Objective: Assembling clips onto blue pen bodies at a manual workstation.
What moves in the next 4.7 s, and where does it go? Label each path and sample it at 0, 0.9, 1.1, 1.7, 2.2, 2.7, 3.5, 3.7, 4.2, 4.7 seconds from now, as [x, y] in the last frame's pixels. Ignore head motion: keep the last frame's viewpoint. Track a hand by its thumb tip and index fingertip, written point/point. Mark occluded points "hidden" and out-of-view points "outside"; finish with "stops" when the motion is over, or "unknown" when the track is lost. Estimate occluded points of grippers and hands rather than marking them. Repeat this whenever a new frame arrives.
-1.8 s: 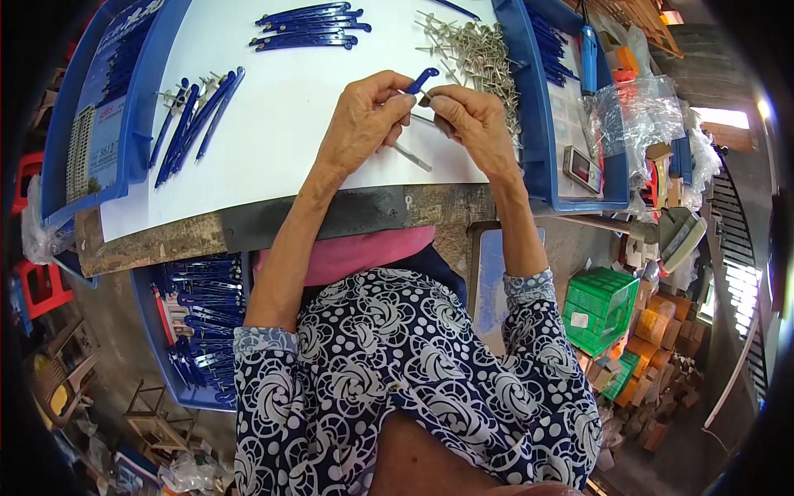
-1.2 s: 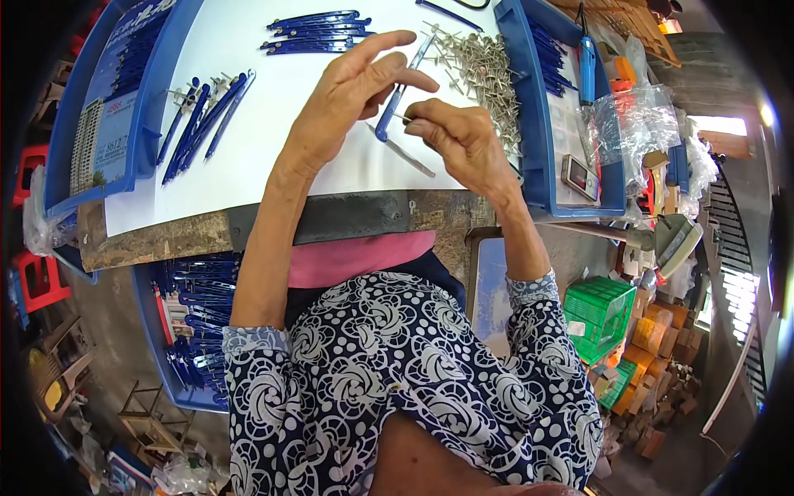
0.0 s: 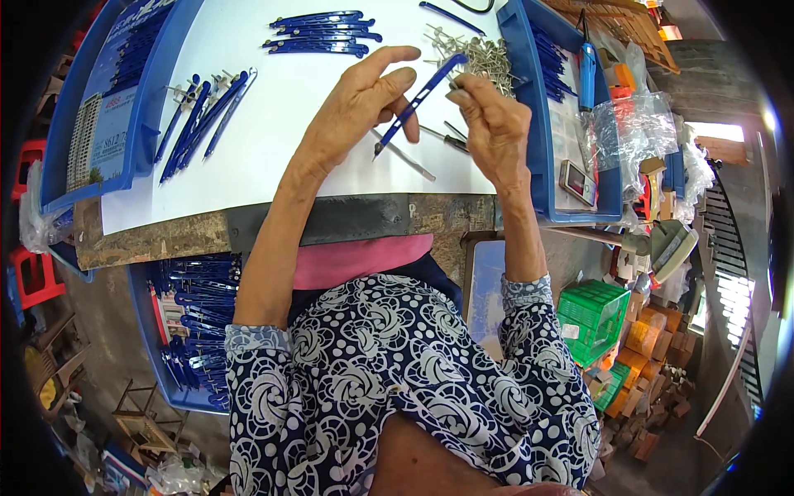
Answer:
blue plastic clip arm: [417, 102] [388, 113] [380, 112] [367, 114] [366, 114] [359, 118] [338, 118] [325, 111] [273, 112] [236, 116]
metal pin with disc: [453, 82] [409, 111] [403, 113] [395, 111] [395, 114] [389, 116] [371, 114] [361, 103] [307, 81] [253, 73]
left hand: [417, 75]/[424, 68] [403, 114]/[405, 112] [394, 114]/[395, 113] [386, 116]/[387, 111] [383, 116]/[385, 113] [379, 119]/[381, 115] [359, 121]/[362, 116] [346, 114]/[346, 111] [306, 99]/[303, 88] [263, 101]/[266, 89]
right hand: [452, 93]/[451, 82] [411, 114]/[405, 121] [406, 116]/[399, 113] [390, 119]/[387, 106] [395, 121]/[393, 112] [387, 122]/[383, 106] [367, 122]/[364, 110] [355, 118]/[356, 96] [392, 133]/[392, 113] [376, 179]/[364, 159]

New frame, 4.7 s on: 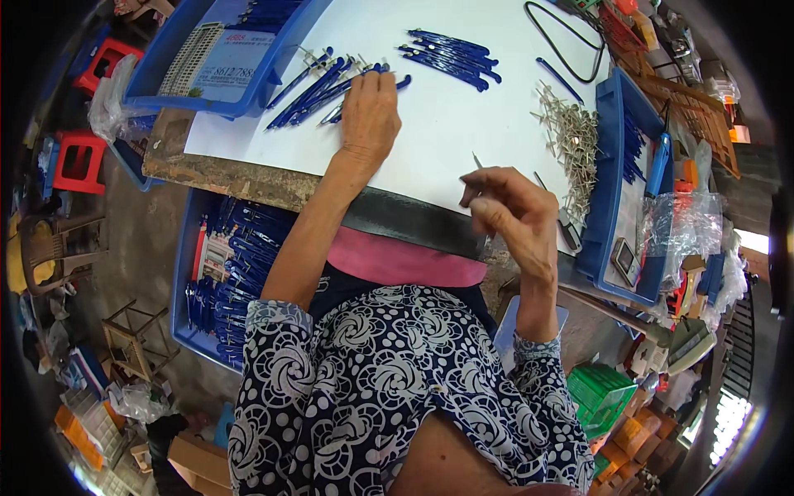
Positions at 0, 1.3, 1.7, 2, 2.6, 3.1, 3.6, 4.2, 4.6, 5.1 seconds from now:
blue plastic clip arm: hidden [442, 71] [438, 75] [445, 88] [446, 91] [447, 95] [447, 101] [459, 104] [471, 109] [467, 134]
blue plastic clip arm: hidden hidden [442, 72] [453, 86] [455, 93] [461, 98] [455, 96] [461, 96] [468, 95] [467, 99]
metal pin with disc: hidden hidden hidden hidden hidden hidden hidden [543, 154] [529, 182] [520, 173]
left hand: [387, 96]/[393, 87] [428, 84]/[440, 69] [433, 80]/[448, 73] [452, 95]/[461, 89] [458, 102]/[465, 97] [464, 114]/[472, 105] [465, 110]/[473, 104] [475, 116]/[488, 112] [493, 121]/[508, 111] [492, 129]/[491, 131]
right hand: [481, 200]/[473, 180] [627, 409]/[636, 383] [688, 350]/[687, 330] [538, 248]/[537, 209] [507, 199]/[500, 179] [546, 125]/[544, 109] [543, 127]/[541, 120] [546, 155]/[541, 160] [535, 186]/[526, 182] [526, 181]/[512, 170]

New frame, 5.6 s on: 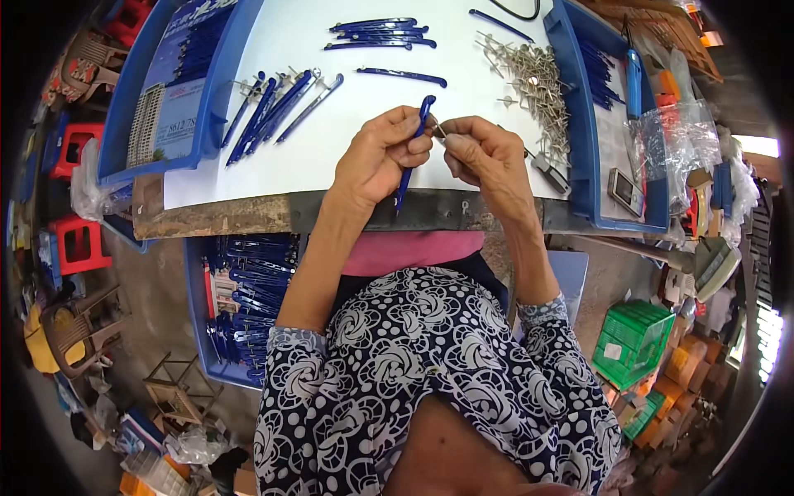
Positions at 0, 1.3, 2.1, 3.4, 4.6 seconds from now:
metal pin with disc: [438, 129] [444, 139] [453, 152] stops
left hand: [412, 116]/[424, 120] [433, 134]/[439, 129] [450, 152]/[448, 140] [445, 156]/[444, 152] [442, 149]/[437, 146]
right hand: [451, 135]/[438, 134] [458, 141]/[445, 143] [459, 161]/[449, 157] [450, 168]/[446, 163] [449, 160]/[446, 153]

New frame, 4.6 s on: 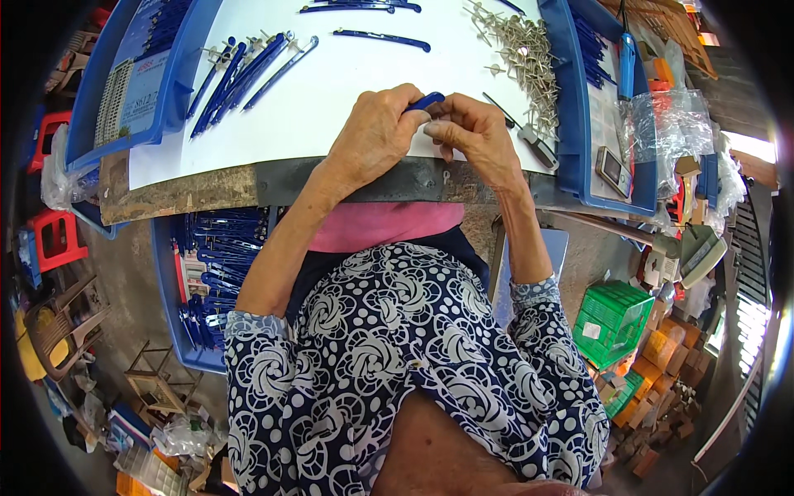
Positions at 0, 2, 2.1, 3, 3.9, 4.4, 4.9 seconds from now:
blue plastic clip arm: [403, 112] [423, 91] [425, 90] [445, 84] [427, 63] [409, 83] [369, 80]
metal pin with disc: [429, 117] [454, 77] [453, 77] [470, 65] [455, 86] [435, 87] [390, 77]
left hand: [422, 112]/[417, 110] [433, 77]/[441, 86] [432, 76]/[440, 87] [405, 43]/[431, 22] [437, 61]/[448, 45] [429, 88]/[419, 88] [387, 84]/[381, 82]
right hand: [429, 125]/[425, 118] [457, 83]/[454, 79] [454, 83]/[452, 77] [465, 82]/[465, 72] [452, 92]/[452, 81] [432, 93]/[432, 79] [422, 100]/[417, 82]

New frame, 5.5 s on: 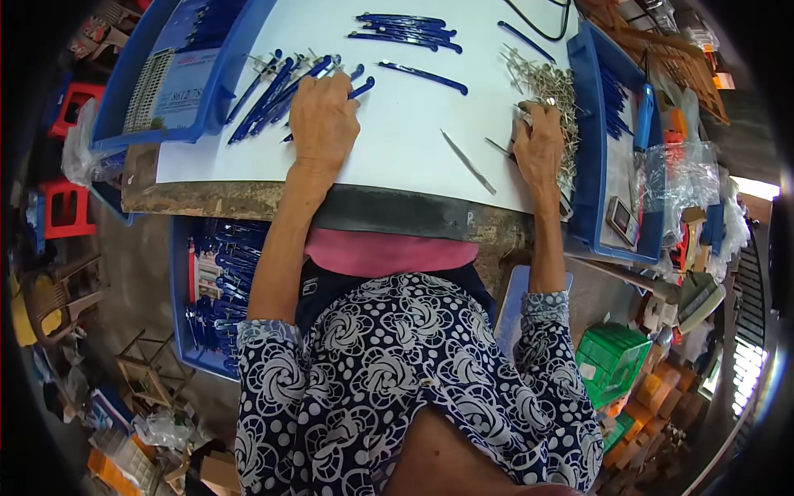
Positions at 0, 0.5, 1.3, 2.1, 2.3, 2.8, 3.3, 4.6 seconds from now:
blue plastic clip arm: [424, 74] [424, 74] [430, 82] [459, 87] [467, 102] [453, 159] stops
metal pin with disc: hidden hidden hidden [508, 115] [500, 125] [479, 142] [474, 147] [472, 164]
left hand: [348, 101]/[346, 95] [344, 93]/[336, 87] [382, 86]/[378, 74] [459, 89]/[461, 78] [460, 102]/[463, 94] [442, 124]/[458, 134] [454, 132]/[460, 142] [468, 162]/[465, 155]
right hand: [522, 120]/[525, 106] [520, 114]/[519, 106] [471, 100]/[471, 92] [505, 123]/[493, 117] [502, 133]/[487, 120] [484, 151]/[470, 144] [482, 156]/[468, 155] [474, 173]/[465, 163]

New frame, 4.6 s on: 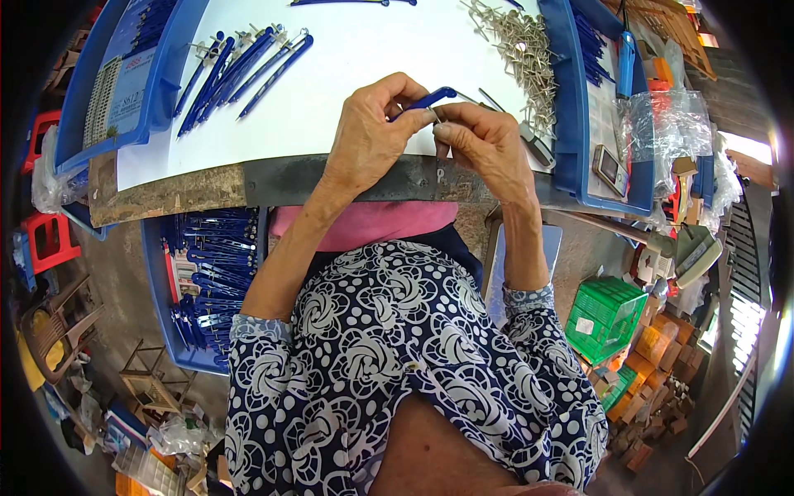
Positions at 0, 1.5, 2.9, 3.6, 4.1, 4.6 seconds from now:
blue plastic clip arm: [409, 108] [396, 104] [389, 92] [386, 86] [413, 76] [452, 39]
metal pin with disc: [435, 117] [424, 115] [418, 101] [410, 85] [443, 79] [449, 73]
left hand: [431, 116]/[427, 109] [419, 111]/[418, 108] [405, 97]/[405, 96] [405, 86]/[404, 88] [402, 40]/[427, 55] [407, 25]/[429, 0]
right hand: [439, 126]/[428, 117] [430, 118]/[423, 108] [412, 105]/[415, 99] [414, 88]/[407, 91] [441, 85]/[436, 83] [445, 89]/[438, 81]

